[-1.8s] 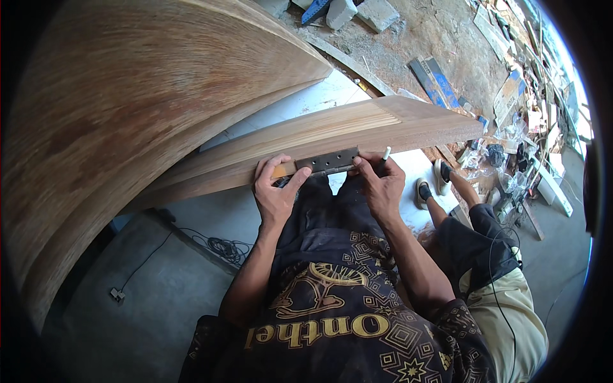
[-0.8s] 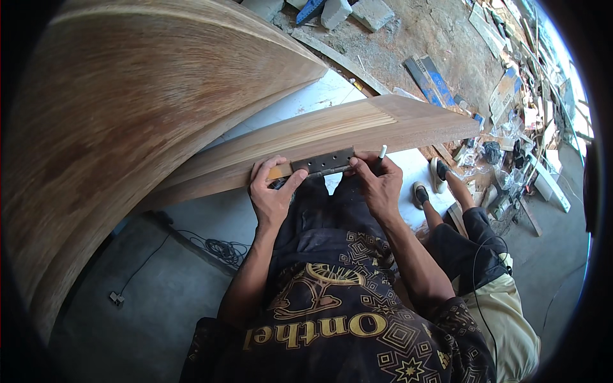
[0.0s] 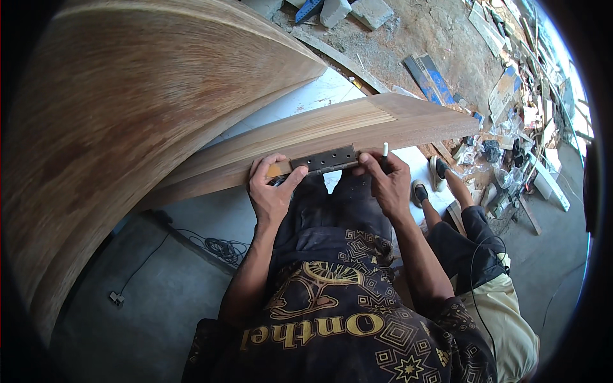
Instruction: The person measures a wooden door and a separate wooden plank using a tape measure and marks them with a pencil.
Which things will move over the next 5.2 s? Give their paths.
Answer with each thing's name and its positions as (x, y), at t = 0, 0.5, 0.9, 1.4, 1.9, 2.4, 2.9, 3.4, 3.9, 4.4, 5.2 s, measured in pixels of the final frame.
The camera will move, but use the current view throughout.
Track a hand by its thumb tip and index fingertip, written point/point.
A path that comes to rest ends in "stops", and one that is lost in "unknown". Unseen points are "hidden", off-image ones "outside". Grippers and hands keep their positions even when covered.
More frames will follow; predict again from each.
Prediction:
grooved wooden door: (303, 143) (298, 143) (290, 146) (288, 147) (293, 145) (295, 143) (297, 140) (299, 139) (298, 138) (297, 139) (293, 141)
metal door hinge: (324, 160) (319, 162) (311, 165) (303, 165) (314, 162) (317, 160) (322, 157) (321, 156) (320, 156) (320, 158) (366, 183)
marking pencil with white cap: (385, 154) (342, 129) (315, 131) (307, 131) (318, 122) (324, 119) (344, 110) (357, 104) (361, 101) (394, 136) (401, 183)
left hand: (304, 170)/(285, 161) (299, 168)/(282, 162) (298, 170)/(284, 164) (303, 170)/(285, 164) (302, 168)/(283, 161) (302, 168)/(284, 162) (298, 166)/(282, 160) (299, 165)/(281, 160) (297, 165)/(280, 161) (298, 166)/(280, 162) (301, 171)/(275, 149)
right hand: (367, 156)/(363, 155) (329, 137)/(332, 132) (303, 148)/(307, 136) (300, 149)/(302, 137) (311, 140)/(313, 129) (318, 136)/(320, 126) (337, 131)/(338, 120) (346, 124)/(351, 116) (354, 121)/(357, 112) (382, 148)/(378, 148) (383, 184)/(380, 188)

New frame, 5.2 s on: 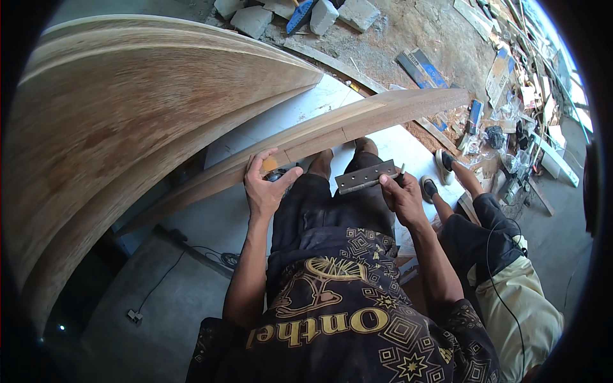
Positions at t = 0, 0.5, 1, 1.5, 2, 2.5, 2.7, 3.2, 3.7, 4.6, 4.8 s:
grooved wooden door: (292, 144) (287, 121) (293, 115) (276, 121) (256, 135) (134, 215) stops
metal door hinge: (366, 177) (372, 179) (367, 192) (363, 206) (368, 191) (322, 214) (281, 249) (198, 263) (158, 252) (117, 224) (120, 225)
marking pencil with white cap: (400, 173) (409, 178) (407, 191) (403, 211) (408, 204) (318, 200) (267, 238) (191, 247) (154, 250) (111, 218) (113, 217)
yellow and black tape measure: (271, 169) (265, 141) (265, 128) (276, 109) (268, 111) (285, 235) (272, 243) (202, 265) (159, 255) (114, 217) (115, 218)
left hand: (302, 171)/(276, 153) (289, 139)/(272, 123) (292, 129)/(276, 112) (301, 121)/(284, 100) (293, 115)/(275, 96) (274, 223)/(280, 223) (259, 238)/(262, 233) (198, 262)/(199, 259) (165, 260)/(165, 257) (111, 217)/(113, 216) (112, 217)/(113, 216)
right hand: (383, 176)/(380, 181) (391, 180)/(383, 179) (387, 194)/(380, 192) (382, 211)/(382, 216) (394, 202)/(397, 188) (317, 199)/(307, 192) (266, 251)/(263, 235) (203, 274)/(199, 259) (161, 262)/(158, 249) (114, 223)/(114, 216) (115, 222)/(115, 215)

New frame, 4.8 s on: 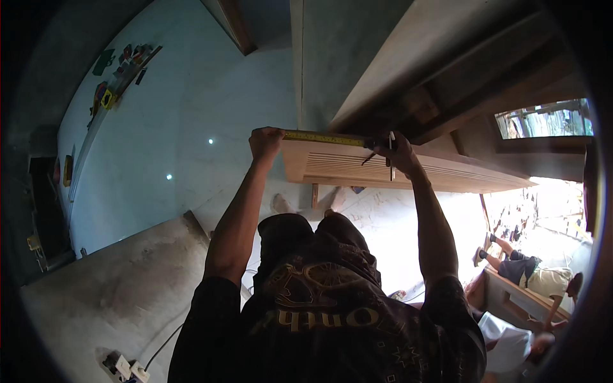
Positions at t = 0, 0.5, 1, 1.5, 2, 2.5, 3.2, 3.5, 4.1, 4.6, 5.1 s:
metal door hinge: (392, 161) (397, 161) (405, 164) (405, 164) (428, 175) (427, 159) (424, 156) (426, 156) (435, 154) stops
marking pencil with white cap: (392, 140) (391, 137) (396, 141) (400, 137) (445, 170) (447, 164) (439, 161) (433, 158) (411, 147) (357, 139) (356, 139)
yellow and black tape measure: (374, 144) (380, 143) (385, 142) (387, 140) (385, 142) (384, 143) (384, 144) (386, 146) (385, 146) (391, 144) (391, 145)
left hand: (282, 130)/(280, 132) (280, 134)/(276, 133) (370, 169)/(373, 142) (370, 172)/(374, 143) (366, 173)/(373, 144) (364, 171)/(372, 143) (364, 171)/(373, 144) (365, 171)/(373, 144) (371, 176)/(374, 144) (366, 176)/(362, 167) (368, 181)/(365, 168)
right hand: (375, 149)/(383, 141) (380, 148)/(386, 132) (388, 147)/(394, 135) (389, 143)/(397, 134) (438, 160)/(433, 164) (438, 151)/(436, 162) (436, 149)/(435, 169) (443, 151)/(429, 164) (391, 142)/(391, 140) (343, 144)/(343, 138) (341, 144)/(342, 138)

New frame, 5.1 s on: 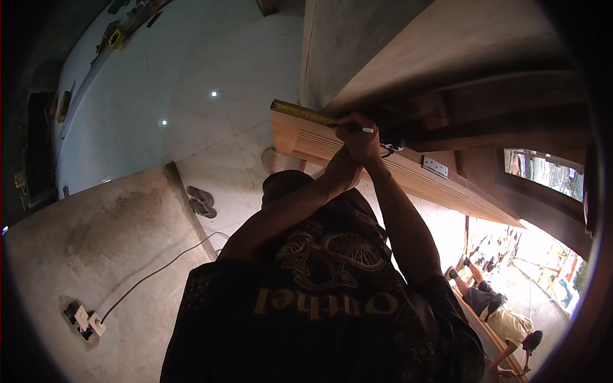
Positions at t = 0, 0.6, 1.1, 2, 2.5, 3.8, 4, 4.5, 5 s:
metal door hinge: (435, 167) (435, 167) (435, 167) (435, 167) (435, 167) (381, 155) (356, 139) (350, 133) (349, 132)
marking pencil with white cap: (356, 128) (356, 128) (388, 130) (373, 194) (384, 238) (370, 177) (367, 168) stops
yellow and black tape measure: (393, 144) (393, 144) (398, 145) (370, 186) (341, 193) (324, 174) (325, 163) (324, 157) (327, 156)
left hand: (358, 174)/(359, 159) (358, 174)/(360, 159) (362, 167)/(368, 147) (314, 171)/(325, 161) (353, 200)/(351, 195) (340, 154)/(337, 159) (340, 142)/(340, 145) (341, 136)/(340, 139) (341, 135)/(341, 139)
right hand: (338, 130)/(342, 123) (338, 130)/(341, 123) (362, 122)/(363, 119) (361, 185)/(373, 182) (380, 221)/(377, 220) (392, 155)/(388, 160) (367, 141)/(365, 148) (361, 138)/(359, 144) (362, 136)/(359, 143)

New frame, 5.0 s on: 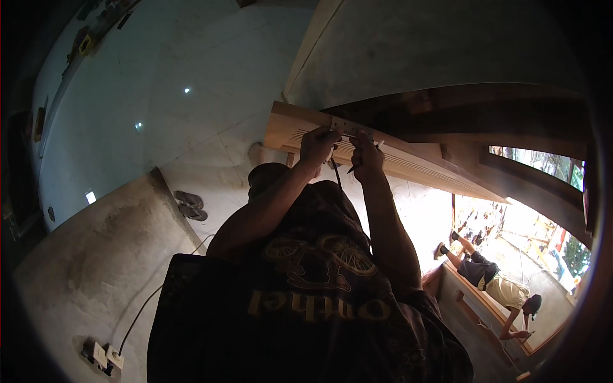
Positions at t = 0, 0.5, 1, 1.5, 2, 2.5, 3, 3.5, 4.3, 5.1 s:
metal door hinge: (351, 129) (351, 129) (352, 130) (344, 127) (338, 125) (338, 125) (335, 124) (334, 126) (351, 131) (353, 133)
marking pencil with white cap: (366, 157) (367, 157) (401, 152) (357, 119) (353, 117) (351, 117) (346, 117) (346, 117) (411, 137) (403, 139)
right hand: (360, 131)/(357, 138) (362, 130)/(358, 137) (405, 138)/(391, 146) (351, 121)/(351, 114) (348, 118)/(346, 112) (344, 119)/(344, 113) (342, 122)/(340, 119) (341, 121)/(339, 117) (390, 129)/(395, 127) (385, 133)/(385, 131)

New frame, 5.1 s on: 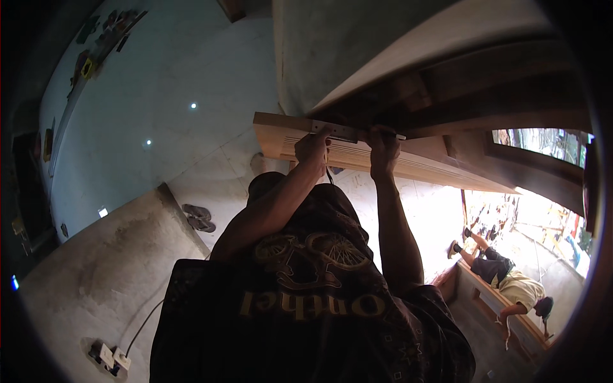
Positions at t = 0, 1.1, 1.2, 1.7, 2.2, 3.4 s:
marking pencil with white cap: (392, 134) (381, 130) (381, 126) (380, 129) stops
left hand: (331, 127)/(327, 135) (324, 126)/(318, 132) stops

